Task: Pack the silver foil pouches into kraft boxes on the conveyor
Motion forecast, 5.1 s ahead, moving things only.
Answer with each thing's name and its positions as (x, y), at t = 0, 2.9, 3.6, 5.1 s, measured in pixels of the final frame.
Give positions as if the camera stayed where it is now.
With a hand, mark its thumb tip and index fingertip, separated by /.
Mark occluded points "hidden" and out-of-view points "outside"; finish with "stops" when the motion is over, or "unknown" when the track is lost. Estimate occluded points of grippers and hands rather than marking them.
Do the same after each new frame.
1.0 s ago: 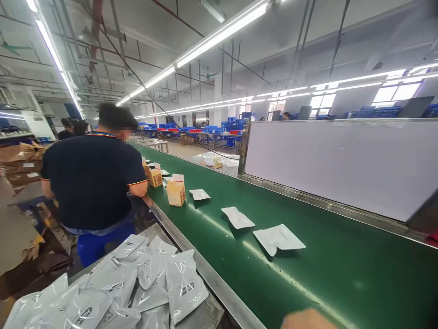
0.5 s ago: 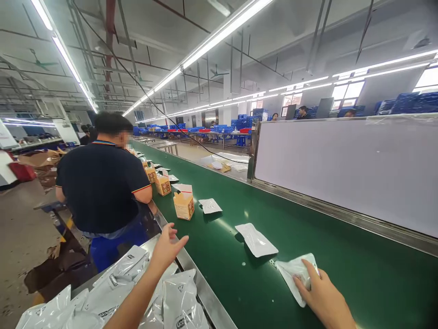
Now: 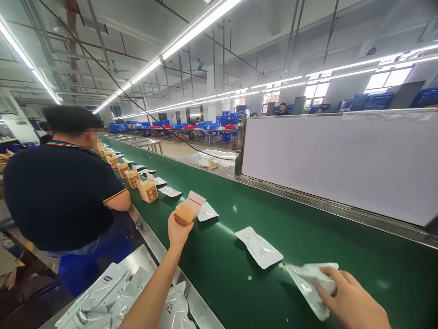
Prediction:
kraft box: (148, 190) (198, 210) (247, 285) outside
silver foil pouch: (259, 248) (292, 255) (262, 296) hidden
left hand: (191, 223)/(178, 212) (195, 226)/(187, 210) (238, 294)/(231, 263) unknown
right hand: (320, 280)/(319, 274) (302, 266)/(318, 245) outside/(262, 324) unknown

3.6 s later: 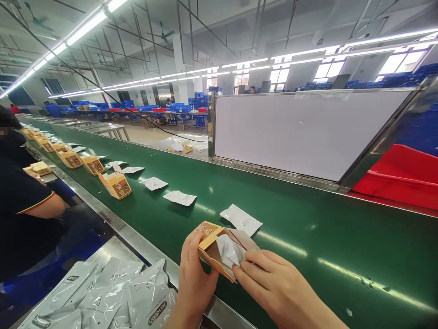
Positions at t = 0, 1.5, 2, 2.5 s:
kraft box: (220, 249) (366, 290) hidden hidden
kraft box: (117, 186) (117, 186) (136, 198) (184, 214)
silver foil pouch: (241, 219) (241, 219) (241, 219) (268, 233)

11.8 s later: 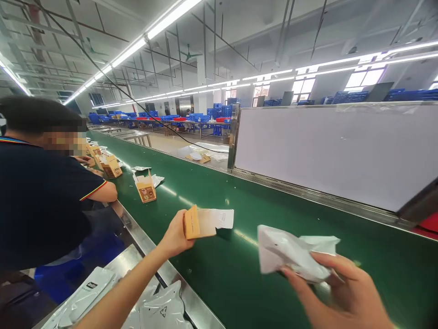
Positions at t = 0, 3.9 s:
right hand: (284, 265)/(304, 256) outside

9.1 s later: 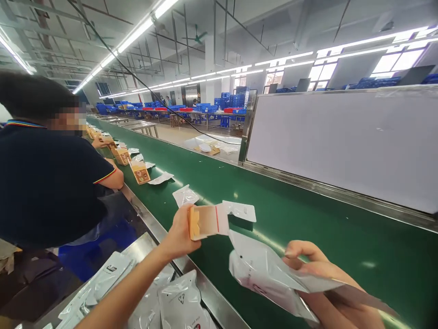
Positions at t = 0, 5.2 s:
left hand: (203, 248)/(201, 216) (150, 199)/(144, 201)

